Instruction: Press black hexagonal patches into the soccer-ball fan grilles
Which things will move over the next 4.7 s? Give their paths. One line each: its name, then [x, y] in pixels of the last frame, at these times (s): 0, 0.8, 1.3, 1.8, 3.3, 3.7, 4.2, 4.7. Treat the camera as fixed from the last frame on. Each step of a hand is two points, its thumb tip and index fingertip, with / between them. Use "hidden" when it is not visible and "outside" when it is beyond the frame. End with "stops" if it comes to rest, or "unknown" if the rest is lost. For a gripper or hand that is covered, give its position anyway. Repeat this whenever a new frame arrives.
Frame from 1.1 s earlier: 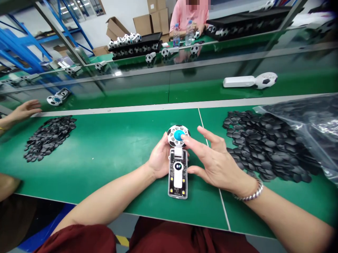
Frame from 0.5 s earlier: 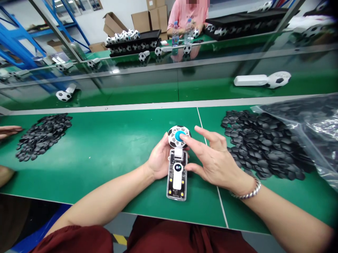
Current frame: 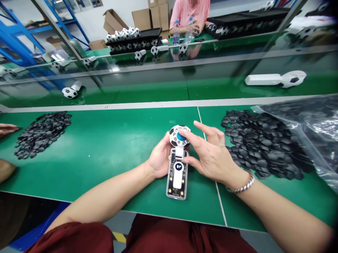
right hand: [183, 164]/[183, 131] [241, 118]/[209, 111] [230, 120]/[202, 115] [229, 120]/[199, 117] [184, 159]/[184, 136] [184, 158]/[183, 137] [182, 158]/[183, 136] [207, 150]/[192, 133]

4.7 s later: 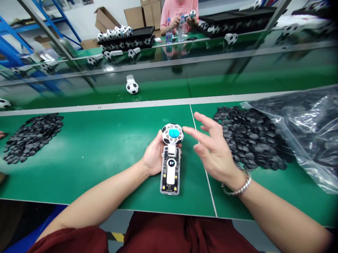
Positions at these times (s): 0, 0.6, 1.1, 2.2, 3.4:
soccer-ball handheld fan with blue hub and clear handle: [171, 158] [170, 159] [169, 156] [162, 142] hidden
left hand: [161, 131]/[179, 137] [161, 131]/[179, 139] [159, 130]/[177, 137] [143, 122]/[160, 118] [145, 122]/[160, 122]
right hand: [195, 145]/[181, 130] [212, 117]/[201, 119] [204, 123]/[202, 130] [161, 171]/[173, 133] unknown

